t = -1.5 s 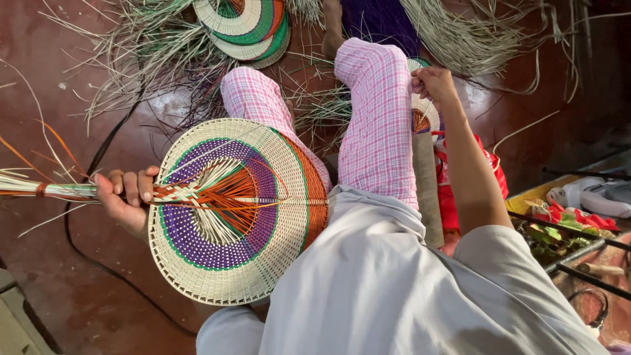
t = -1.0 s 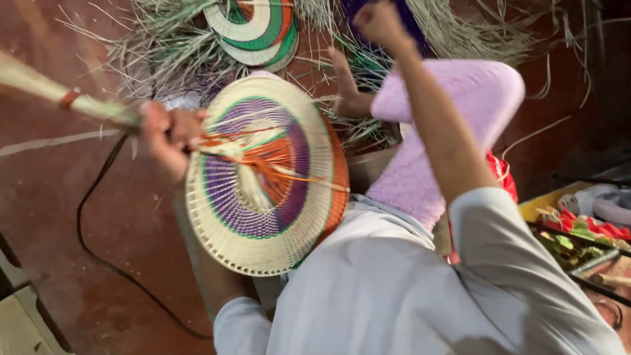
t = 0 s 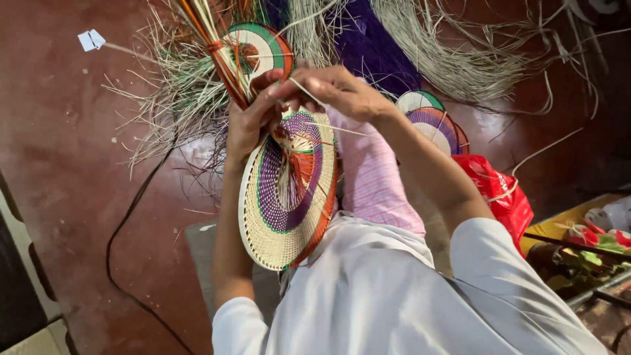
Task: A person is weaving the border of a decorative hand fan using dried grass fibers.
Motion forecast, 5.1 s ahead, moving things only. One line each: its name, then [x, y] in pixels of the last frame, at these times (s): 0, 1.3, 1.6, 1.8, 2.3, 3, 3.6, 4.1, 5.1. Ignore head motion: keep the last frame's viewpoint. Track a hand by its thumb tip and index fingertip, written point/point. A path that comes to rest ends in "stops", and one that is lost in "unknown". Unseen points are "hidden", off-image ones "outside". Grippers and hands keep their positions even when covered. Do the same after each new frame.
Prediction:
round woven hand fan with purple ring and fiber handle: [288, 173] hidden [262, 177] [290, 182] [287, 181] [283, 184] [285, 196] [288, 190] [287, 186]
long pale dried grass strand: [311, 97] [390, 70] [368, 62] [328, 48] [304, 51] hidden hidden hidden hidden
right hand: [301, 90]/[281, 102] [550, 51]/[554, 64] unknown

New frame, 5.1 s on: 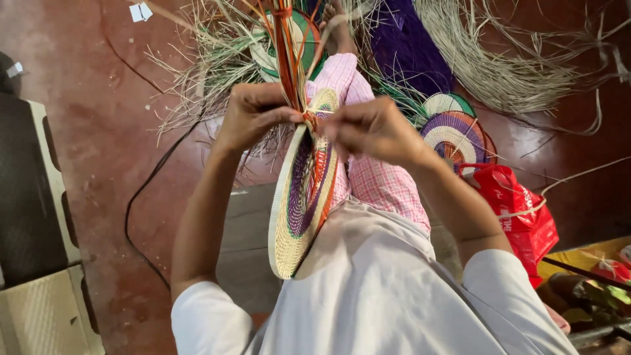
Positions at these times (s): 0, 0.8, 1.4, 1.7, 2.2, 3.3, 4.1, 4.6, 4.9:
round woven hand fan with purple ring and fiber handle: [306, 168] [291, 168] [300, 170] [303, 162] [310, 163] [359, 155] [362, 156] [368, 154] [359, 157]
left hand: [301, 117]/[302, 109] [282, 110]/[266, 132] [297, 124]/[292, 122] [286, 114]/[298, 106] [298, 110]/[298, 118] [341, 106]/[333, 115] [352, 99]/[348, 104] [335, 104]/[336, 102] [347, 102]/[331, 98]
right hand: [326, 137]/[315, 131] [294, 175]/[302, 174] [305, 90]/[285, 93] [313, 121]/[315, 125] [316, 107]/[291, 123] [371, 88]/[363, 86] [342, 159]/[347, 155] [314, 98]/[315, 104] [319, 51]/[326, 57]

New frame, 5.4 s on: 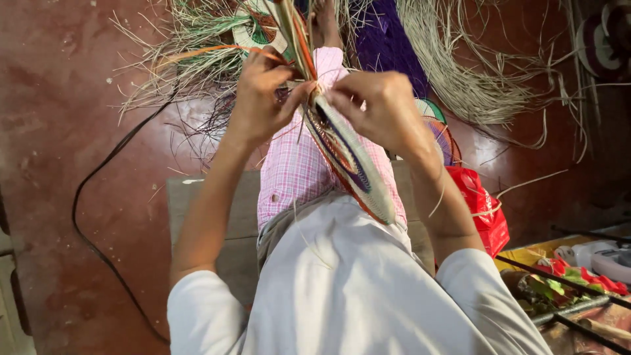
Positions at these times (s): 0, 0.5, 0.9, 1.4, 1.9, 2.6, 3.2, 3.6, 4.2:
round woven hand fan with purple ring and fiber handle: [337, 143] [332, 150] [334, 153] [319, 152] [321, 139] [333, 135] [344, 142] [349, 141] [356, 141]
left hand: [315, 85]/[305, 81] [309, 100]/[295, 101] [302, 100]/[296, 91] [283, 89]/[272, 88] [293, 75]/[290, 69] [319, 72]/[314, 86] [331, 83]/[326, 65] [337, 95]/[339, 85] [339, 100]/[324, 102]
right hand: [326, 97]/[331, 100] [322, 119]/[327, 123] [309, 97]/[295, 98] [298, 134]/[282, 114] [319, 61]/[293, 55] [360, 54]/[356, 51] [356, 84]/[348, 55] [353, 93]/[353, 84] [356, 92]/[353, 81]

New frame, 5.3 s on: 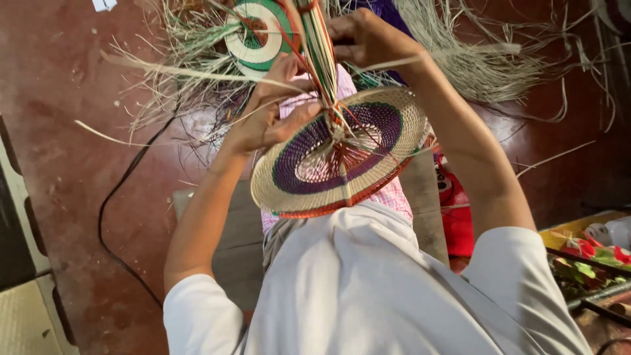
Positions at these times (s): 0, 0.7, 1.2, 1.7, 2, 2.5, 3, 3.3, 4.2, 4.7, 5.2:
round woven hand fan with purple ring and fiber handle: [338, 146] [330, 143] [329, 152] [339, 135] [343, 137] [342, 139] [341, 143] [339, 141] [340, 142] [351, 146] [352, 149]
left hand: [315, 110]/[323, 101] [301, 95]/[300, 105] [320, 105]/[315, 109] [334, 78]/[334, 73] [342, 82]/[342, 78] [343, 78]/[339, 84] [347, 95]/[338, 83] [335, 90]/[329, 87] [329, 94]/[320, 84] [345, 90]/[336, 91] [333, 85]/[336, 75]
right hand: [323, 57]/[323, 59] [317, 38]/[317, 42] [352, 83]/[346, 99] [355, 70]/[354, 64] [342, 55]/[342, 29] [349, 109]/[341, 113] [363, 104]/[354, 100] [348, 99]/[345, 98] [322, 164]/[325, 157] [365, 86]/[368, 89] [350, 46]/[320, 40]

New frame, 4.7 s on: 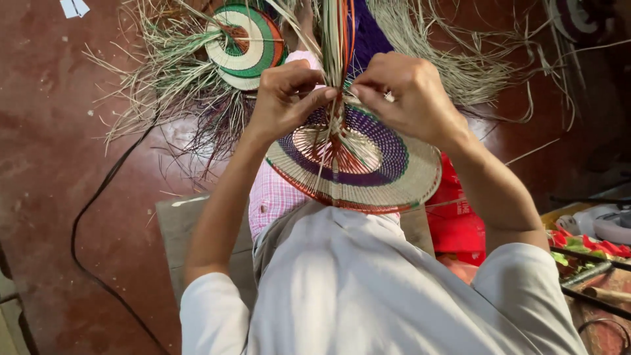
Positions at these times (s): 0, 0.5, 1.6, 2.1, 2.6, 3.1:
round woven hand fan with purple ring and fiber handle: [343, 146] [345, 149] [297, 158] [286, 144] [284, 140] [291, 138]
left hand: [336, 91]/[326, 93] [323, 87]/[326, 77] [255, 108]/[256, 101] [253, 83]/[259, 77] [269, 90]/[265, 89] [276, 102]/[276, 93]
right hand: [355, 87]/[357, 90] [344, 47]/[314, 41] [281, 122]/[284, 121] [287, 81]/[286, 71] [264, 131]/[257, 122] [291, 107]/[265, 104]

